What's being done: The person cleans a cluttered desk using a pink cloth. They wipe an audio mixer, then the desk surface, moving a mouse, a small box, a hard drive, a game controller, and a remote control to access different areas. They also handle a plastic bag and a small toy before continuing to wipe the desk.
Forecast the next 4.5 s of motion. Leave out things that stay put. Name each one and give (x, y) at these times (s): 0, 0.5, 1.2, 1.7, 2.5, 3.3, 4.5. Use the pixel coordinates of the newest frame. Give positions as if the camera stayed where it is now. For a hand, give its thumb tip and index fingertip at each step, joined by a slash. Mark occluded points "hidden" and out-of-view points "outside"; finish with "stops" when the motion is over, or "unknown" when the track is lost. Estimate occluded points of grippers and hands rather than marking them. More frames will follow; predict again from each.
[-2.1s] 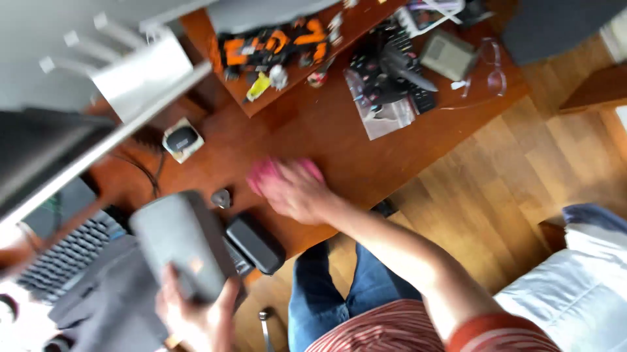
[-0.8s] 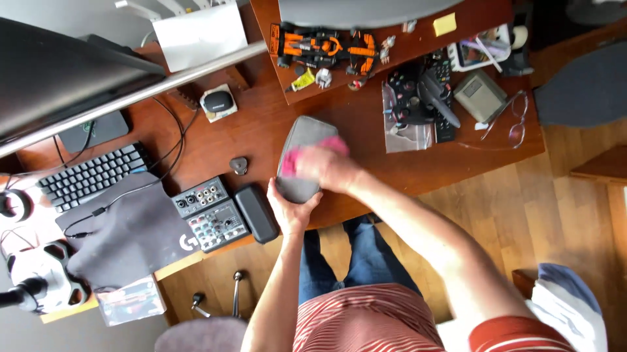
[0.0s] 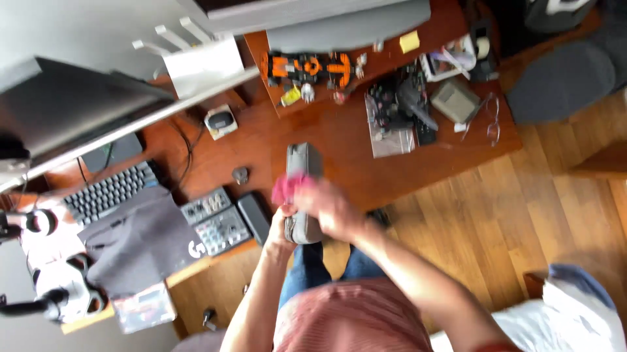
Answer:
pink cloth: (292, 190) (291, 233) (363, 179) (365, 176) (362, 175) (363, 175) (306, 196)
gray zippered case: (304, 193) (284, 192) (321, 108) hidden hidden hidden hidden
small figurine: (340, 97) (340, 97) (340, 97) (340, 97) (320, 133) (252, 114) (252, 114)
black game controller: (388, 108) (388, 108) (388, 108) (388, 108) (388, 108) (388, 108) (308, 233)
left hand: (296, 208)/(301, 202) (266, 209)/(278, 209) (318, 116)/(296, 105) (310, 105)/(303, 99) (328, 132)/(318, 129) (335, 123)/(318, 118) (279, 210)/(311, 202)
right hand: (307, 198)/(291, 197) (303, 242)/(290, 241) (357, 188)/(347, 178) (358, 184)/(348, 176) (356, 185)/(345, 177) (356, 183)/(347, 176) (326, 191)/(316, 187)

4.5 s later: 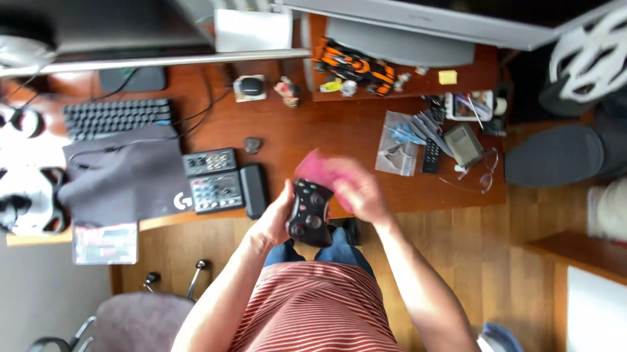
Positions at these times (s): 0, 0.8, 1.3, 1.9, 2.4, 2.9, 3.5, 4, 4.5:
pink cloth: (323, 176) (259, 220) (215, 197) (264, 185) (311, 185) (334, 177) (445, 199) (356, 227) (359, 238)
black game controller: (310, 212) (233, 179) (251, 174) (228, 160) (196, 121) (187, 117) (183, 123) stops
small metal clippers: (394, 156) (394, 156) (394, 156) (394, 156) (394, 156) (394, 156) (386, 152) (353, 162) (327, 193)
left hand: (290, 182)/(320, 185) (221, 183)/(215, 158) (229, 171)/(251, 177) (205, 152)/(211, 141) (188, 108)/(184, 107) (176, 112)/(166, 120) (380, 166)/(387, 162) (359, 185)/(353, 176) (336, 209)/(331, 205)
right hand: (343, 177)/(335, 171) (249, 204)/(252, 184) (219, 218)/(206, 207) (269, 197)/(264, 180) (294, 198)/(295, 180) (323, 193)/(323, 173) (435, 209)/(435, 191) (367, 228)/(362, 228) (344, 215)/(339, 213)

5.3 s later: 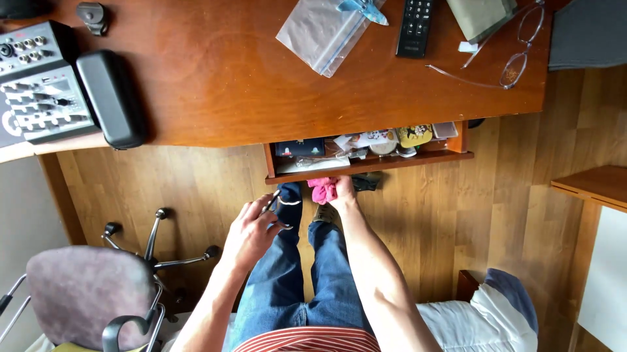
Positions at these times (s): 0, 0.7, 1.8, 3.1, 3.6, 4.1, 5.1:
pink cloth: (322, 189) (329, 140) (421, 185) (457, 164) (464, 168) (477, 124) outside
small metal clippers: (278, 199) (277, 171) outside outside hidden hidden hidden
left hand: (283, 223)/(274, 219) (278, 199)/(271, 198) outside outside outside outside outside
right hand: (330, 176)/(337, 179) (339, 118)/(342, 119) (434, 179)/(415, 155) (476, 164)/(466, 146) (484, 166)/(472, 146) (491, 58)/(469, 31) outside

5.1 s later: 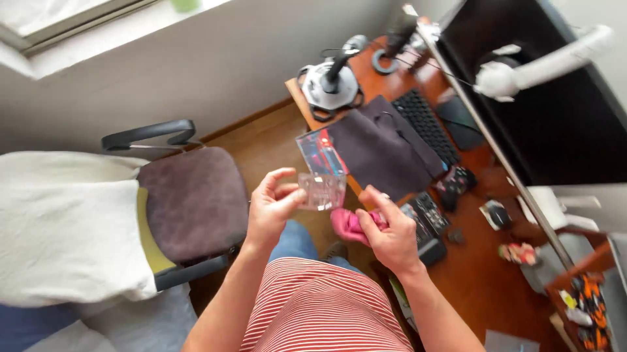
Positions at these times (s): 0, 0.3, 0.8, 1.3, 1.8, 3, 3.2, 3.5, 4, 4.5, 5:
pink cloth: (355, 225) (311, 184) (294, 114) (295, 104) (304, 106) outside outside outside outside outside (436, 259)
silver pill blister pack: (321, 192) (267, 81) (307, 40) (328, 53) (328, 53) hidden hidden hidden hidden hidden hidden
clear-framed eyeglasses: outside outside outside outside outside outside outside outside outside outside (440, 232)
left hand: (305, 193)/(295, 176) (252, 76)/(251, 74) (294, 3)/(295, 5) (299, 7)/(298, 12) (314, 1)/(317, 6) outside outside outside outside outside (435, 238)/(433, 230)
right hand: (359, 215)/(364, 197) (314, 171)/(313, 171) (300, 105)/(298, 112) (302, 96)/(303, 106) (319, 100)/(314, 105) outside outside outside outside outside (443, 245)/(439, 234)

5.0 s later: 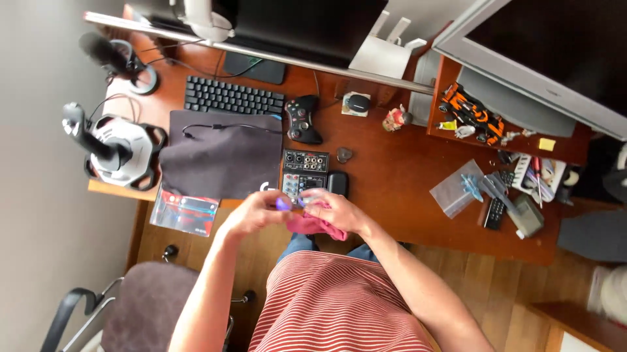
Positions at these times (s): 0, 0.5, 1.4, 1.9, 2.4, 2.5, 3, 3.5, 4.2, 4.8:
pink cloth: (315, 224) (370, 243) (489, 257) (516, 231) (496, 226) (483, 225) (452, 247) (401, 236) (499, 231) (463, 158)
clear-framed eyeglasses: (297, 201) (252, 170) (246, 170) stops
blue toy jet: (470, 187) (470, 187) (470, 187) (476, 189) (460, 203) (447, 204) (415, 209) (382, 195) (364, 199) (364, 199)
gray toy jet: (498, 191) (498, 191) (498, 191) (500, 194) (476, 196) (461, 197) (426, 204) (396, 199) (384, 190) (384, 190)
clear plastic zip bag: (457, 189) (457, 189) (457, 189) (457, 189) (457, 189) (457, 189) (457, 189) (457, 189) (457, 189) (462, 274)
left hand: (292, 218)/(291, 205) (246, 181)/(240, 169) (457, 202)/(471, 194) (472, 192)/(476, 189) (460, 206)/(452, 185) (449, 211)/(440, 182) (418, 216)/(411, 186) (388, 203)/(384, 178) (448, 237)/(451, 204) (437, 278)/(448, 277)
right hand: (308, 209)/(303, 199) (371, 225)/(367, 225) (493, 250)/(489, 252) (517, 225)/(512, 214) (504, 225)/(503, 217) (488, 227)/(489, 217) (452, 241)/(451, 232) (400, 222)/(398, 221) (487, 236)/(498, 229) (452, 154)/(450, 146)

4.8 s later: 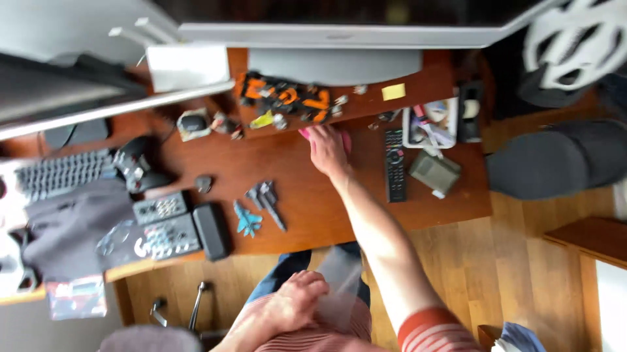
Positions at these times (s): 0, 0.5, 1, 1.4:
pink cloth: (328, 137) (326, 185) (364, 233) (461, 216)
clear plastic zip bag: (336, 284) (300, 327) (309, 304) (333, 300)
left hand: (310, 298)/(324, 292) outside/(295, 338) (296, 328)/(305, 317) (323, 322)/(327, 305)
right hand: (313, 138)/(307, 130) (328, 195)/(311, 185) (363, 240)/(350, 234) (458, 222)/(454, 218)

